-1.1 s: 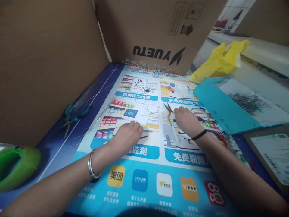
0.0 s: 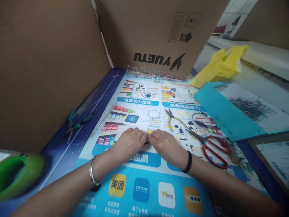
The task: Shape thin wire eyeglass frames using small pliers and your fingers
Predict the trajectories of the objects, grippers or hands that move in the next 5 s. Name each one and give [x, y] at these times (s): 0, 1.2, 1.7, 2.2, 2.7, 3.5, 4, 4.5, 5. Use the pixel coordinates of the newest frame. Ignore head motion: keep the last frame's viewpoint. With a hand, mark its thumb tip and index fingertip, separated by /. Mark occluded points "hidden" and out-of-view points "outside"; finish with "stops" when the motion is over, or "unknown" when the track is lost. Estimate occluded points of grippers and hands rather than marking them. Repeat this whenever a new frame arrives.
thin wire frame piece: [148, 136] [152, 112] [151, 114] [152, 114] [149, 113] [150, 112] [150, 112] [141, 115] [139, 114]
left hand: [140, 140]/[142, 141] [147, 114]/[146, 116] [147, 116]/[146, 118] [147, 116]/[146, 118] [144, 112]/[146, 113] [149, 112]/[148, 113] [150, 113]/[148, 113] [138, 116]/[138, 116] [135, 115]/[136, 115]
right hand: [151, 141]/[151, 143] [155, 115]/[156, 118] [155, 116]/[155, 119] [154, 115]/[154, 118] [151, 114]/[151, 114] [151, 112]/[153, 113] [151, 112]/[153, 113] [153, 113]/[151, 111] [154, 115]/[153, 114]

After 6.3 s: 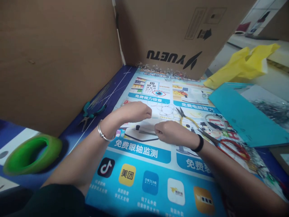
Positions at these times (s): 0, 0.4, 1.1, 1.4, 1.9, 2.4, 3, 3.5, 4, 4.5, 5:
thin wire frame piece: [153, 119] [158, 123] [160, 117] [161, 116] [160, 115] [159, 116] [158, 114] [158, 114] [159, 114] stops
left hand: [149, 115]/[147, 120] [150, 124]/[148, 129] [155, 118]/[153, 120] [157, 119]/[155, 121] [155, 118]/[154, 120] [155, 117]/[153, 119] [152, 113]/[153, 116] [155, 113]/[155, 114] [158, 113]/[157, 114] [160, 113]/[157, 114] [160, 113]/[158, 115]
right hand: [160, 132]/[161, 136] [164, 127]/[163, 131] [165, 121]/[162, 124] [166, 119]/[163, 123] [165, 119]/[162, 122] [164, 120]/[160, 121] [162, 118]/[159, 117] [160, 115]/[160, 115] stops

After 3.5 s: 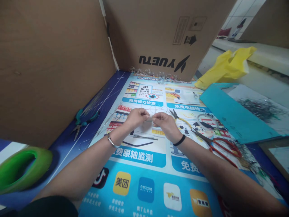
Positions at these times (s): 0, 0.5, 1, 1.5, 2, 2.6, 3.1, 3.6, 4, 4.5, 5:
thin wire frame piece: [151, 118] [152, 118] [152, 118] [153, 119] [153, 118] [152, 119] [149, 118] [144, 120] stops
left hand: [149, 117]/[149, 118] [151, 116]/[150, 117] [153, 117]/[151, 118] [153, 117]/[151, 118] [153, 117]/[151, 118] [153, 117]/[151, 118] [147, 118]/[146, 116] [141, 120]/[142, 119] [138, 120]/[141, 121] [140, 119]/[139, 122] [144, 119]/[144, 120]
right hand: [153, 119]/[154, 118] [153, 118]/[155, 117] [153, 117]/[155, 117] [154, 117]/[155, 117] [154, 117]/[155, 118] [153, 118]/[154, 118] [151, 120]/[152, 119] [150, 130]/[149, 130] [155, 137]/[156, 140] [154, 139]/[152, 142] [155, 138]/[153, 140]

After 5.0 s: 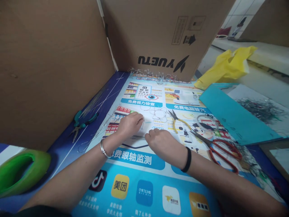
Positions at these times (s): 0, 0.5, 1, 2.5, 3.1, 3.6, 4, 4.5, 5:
thin wire frame piece: [144, 122] [149, 123] [150, 124] [149, 124] [150, 124] stops
left hand: [142, 120]/[143, 121] [145, 125]/[144, 126] [146, 127]/[144, 128] [144, 128]/[144, 129] [143, 126]/[144, 127] [142, 123]/[145, 126] [144, 122]/[147, 123] [144, 122]/[147, 123] [146, 122]/[147, 123]
right hand: [154, 140]/[152, 142] [155, 126]/[154, 127] [154, 127]/[153, 129] [153, 128]/[151, 129] [153, 125]/[151, 127] [153, 124]/[150, 126] [153, 125]/[150, 126] [151, 124]/[150, 124] [150, 124]/[150, 123]

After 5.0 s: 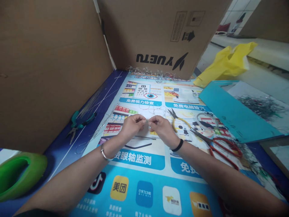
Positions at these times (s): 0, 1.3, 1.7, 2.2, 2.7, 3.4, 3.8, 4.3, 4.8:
thin wire frame piece: [148, 121] [148, 122] [148, 122] [148, 122] [143, 122] stops
left hand: [145, 122]/[146, 122] [147, 121]/[146, 122] [147, 120]/[147, 121] [146, 121]/[146, 122] [141, 119]/[141, 120] [137, 121]/[138, 122] stops
right hand: [150, 124]/[149, 123] [149, 122]/[150, 123] [149, 123]/[150, 122] [148, 123]/[150, 123] [167, 113]/[158, 110] [166, 115]/[156, 113] [160, 115]/[154, 114] [147, 137]/[149, 136] [152, 143]/[150, 146]

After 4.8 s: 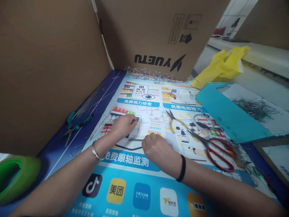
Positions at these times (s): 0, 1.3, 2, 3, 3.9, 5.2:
thin wire frame piece: [139, 124] [145, 136] [150, 131] [149, 131] [147, 129] [147, 127]
bunch of shaped wire loops: [156, 114] [156, 114] [157, 114] [152, 99] hidden hidden
left hand: [136, 122]/[134, 124] [144, 141]/[138, 144] [144, 134]/[147, 135] [145, 133]/[147, 135] [144, 132]/[142, 134] [142, 132]/[143, 133]
right hand: [150, 144]/[148, 147] [153, 141]/[151, 144] [165, 120]/[164, 121] [157, 102]/[157, 103] [151, 133]/[152, 136] [151, 131]/[150, 133]

